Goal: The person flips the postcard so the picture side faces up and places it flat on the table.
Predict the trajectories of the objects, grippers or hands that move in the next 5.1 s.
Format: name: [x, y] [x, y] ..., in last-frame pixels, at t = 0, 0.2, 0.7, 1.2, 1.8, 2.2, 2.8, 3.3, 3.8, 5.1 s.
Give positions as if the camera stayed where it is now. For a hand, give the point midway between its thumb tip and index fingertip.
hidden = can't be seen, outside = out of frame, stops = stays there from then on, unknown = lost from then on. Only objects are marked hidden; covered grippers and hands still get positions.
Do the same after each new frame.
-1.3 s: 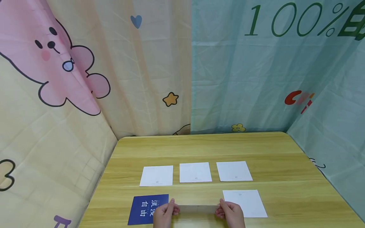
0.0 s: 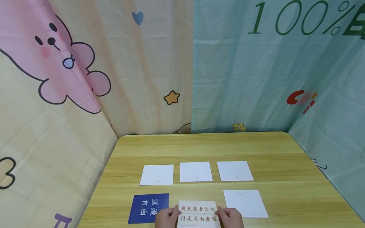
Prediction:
white postcard with red lettering: [197, 215] [198, 212] [198, 207] stops
right hand: [217, 212] [215, 211] [214, 208] [211, 210] stops

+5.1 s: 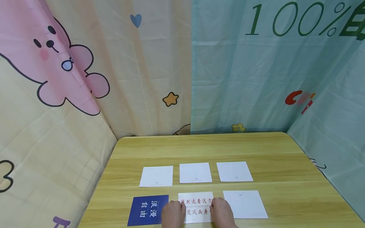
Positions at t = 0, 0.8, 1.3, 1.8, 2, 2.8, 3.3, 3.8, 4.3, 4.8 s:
left hand: [181, 208] [185, 204] [198, 199] [215, 201] [218, 200] [221, 200] [222, 201] stops
right hand: [210, 210] [214, 207] [226, 203] [241, 201] [248, 199] [258, 197] stops

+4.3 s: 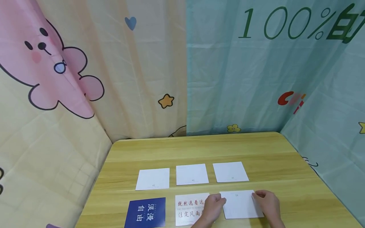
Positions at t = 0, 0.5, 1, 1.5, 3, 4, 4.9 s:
left hand: [222, 203] [222, 203] [223, 198] [225, 201] [225, 204] [224, 197] [225, 195]
right hand: [255, 196] [255, 197] [254, 198] [254, 200] [256, 200] [258, 195] [263, 189]

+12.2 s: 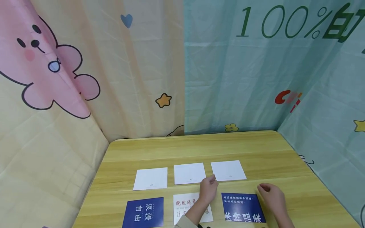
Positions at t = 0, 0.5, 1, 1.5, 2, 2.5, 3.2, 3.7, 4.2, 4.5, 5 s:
left hand: [215, 180] [215, 178] [214, 177] [214, 177] [215, 177] [214, 178] [212, 177] [215, 173] [216, 176] [215, 176] [217, 172]
right hand: [260, 188] [254, 173] [249, 171] [247, 170] stops

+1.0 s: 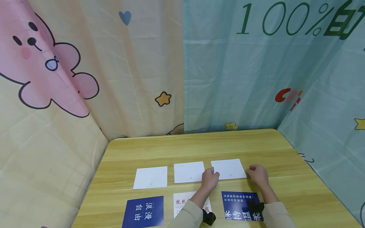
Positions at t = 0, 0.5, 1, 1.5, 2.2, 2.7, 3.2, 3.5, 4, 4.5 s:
left hand: [214, 176] [214, 176] [215, 176] [214, 177] [212, 176] [215, 172] [216, 174] [215, 175] [217, 171] [216, 167]

